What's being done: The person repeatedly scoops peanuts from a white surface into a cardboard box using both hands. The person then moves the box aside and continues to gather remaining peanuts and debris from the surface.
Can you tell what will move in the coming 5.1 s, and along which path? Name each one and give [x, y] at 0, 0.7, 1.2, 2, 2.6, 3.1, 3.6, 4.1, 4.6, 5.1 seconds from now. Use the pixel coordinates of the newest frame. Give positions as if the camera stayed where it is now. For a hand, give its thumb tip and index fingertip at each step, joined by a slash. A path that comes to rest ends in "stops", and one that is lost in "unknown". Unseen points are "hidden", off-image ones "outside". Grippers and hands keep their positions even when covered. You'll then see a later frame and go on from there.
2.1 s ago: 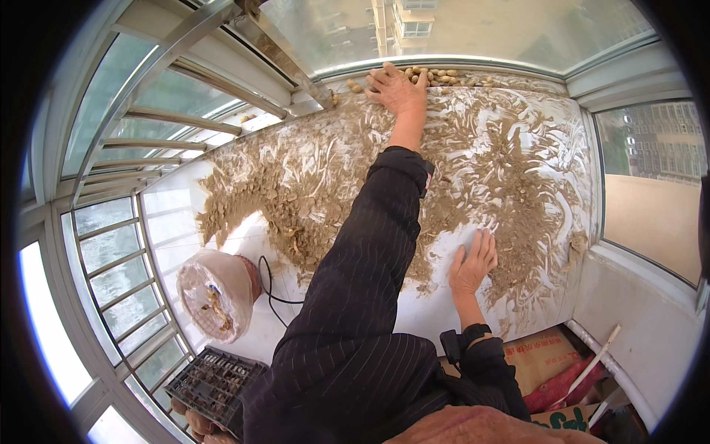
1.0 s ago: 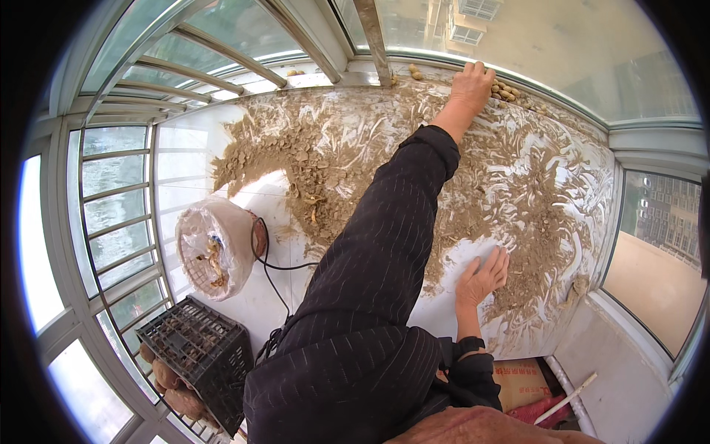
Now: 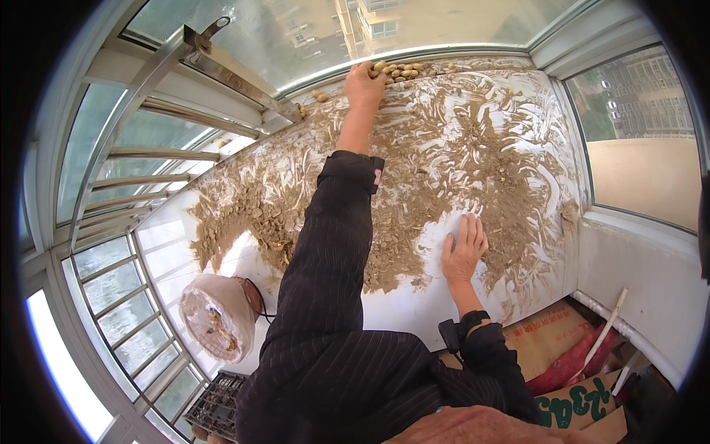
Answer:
handful of peanuts: [374, 71] [492, 149] hidden hidden hidden hidden hidden hidden hidden hidden
left hand: [381, 74]/[372, 64] [510, 155]/[506, 147] outside [417, 151]/[420, 131] [235, 127]/[231, 125] [240, 126]/[237, 125] [241, 121]/[235, 123] [240, 134]/[245, 138] [350, 138]/[340, 127] [321, 105]/[316, 96]
right hand: [451, 236]/[464, 217] [441, 224]/[454, 205] [444, 276]/[464, 251] [456, 230]/[474, 212] [455, 231]/[471, 216] [457, 234]/[472, 219] [454, 236]/[470, 220] stops

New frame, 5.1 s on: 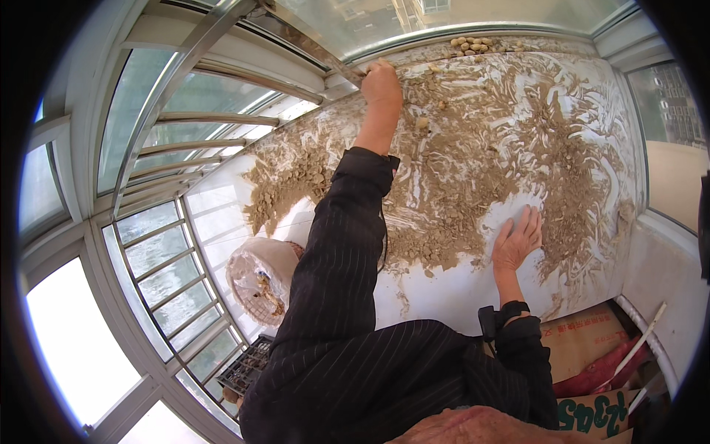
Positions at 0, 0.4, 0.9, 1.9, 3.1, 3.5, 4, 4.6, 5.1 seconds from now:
handful of peanuts: [387, 64] [387, 64] [386, 64] [366, 61] [429, 58] [433, 55] [436, 56] [418, 59] [421, 63]
left hand: [386, 74]/[380, 65] [409, 85]/[410, 76] [403, 89]/[398, 79] [387, 73]/[383, 63] [429, 64]/[431, 51] [437, 61]/[433, 50] [442, 61]/[436, 51] [420, 59]/[419, 51] [420, 63]/[426, 58]

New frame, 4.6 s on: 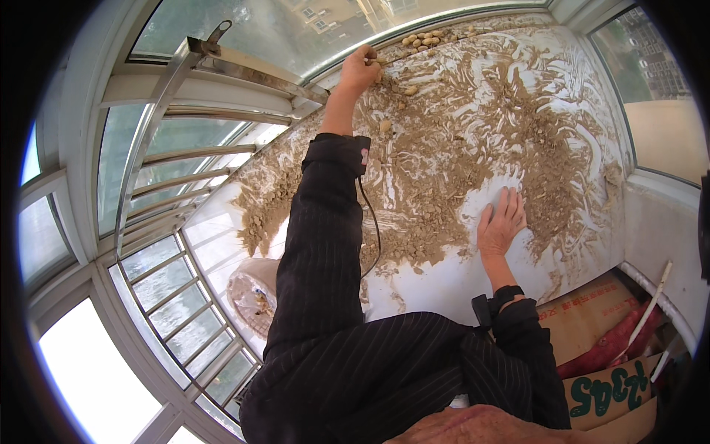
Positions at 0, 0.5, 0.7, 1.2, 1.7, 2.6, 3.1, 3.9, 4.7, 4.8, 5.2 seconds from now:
handful of peanuts: [375, 64] [378, 68] [379, 69] [411, 89] [404, 105] [387, 128] [383, 153] [572, 262] hidden hidden hidden
left hand: [378, 64]/[376, 57] [379, 68]/[384, 62] [382, 73]/[384, 64] [416, 99]/[417, 89] [414, 110]/[409, 101] [398, 134]/[395, 127] [392, 161]/[390, 149] [575, 275]/[587, 260] [614, 405]/[642, 402] [593, 284]/[611, 260] [418, 161]/[402, 142]

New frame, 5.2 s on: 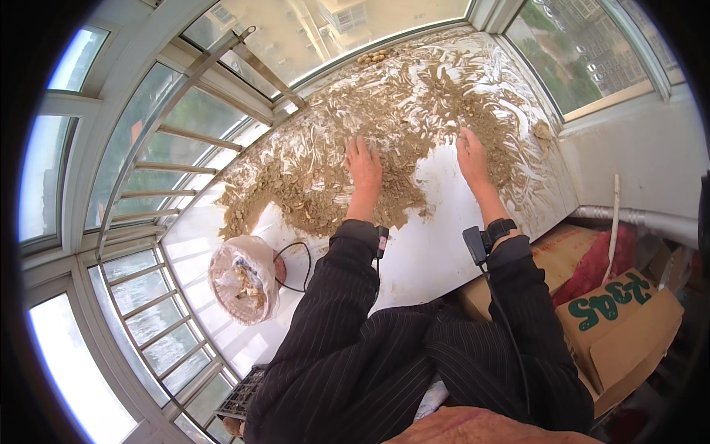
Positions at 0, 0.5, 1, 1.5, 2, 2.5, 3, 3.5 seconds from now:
handful of peanuts: [373, 57] [373, 57] [370, 59] [365, 60] [369, 58] [370, 56] [372, 55] [433, 58]
right hand: [459, 140]/[461, 128] [419, 58]/[423, 49] [369, 61]/[389, 48] [354, 71]/[375, 54] [365, 66]/[373, 55] [373, 61]/[378, 56] [374, 58]/[378, 54] [436, 50]/[437, 55]

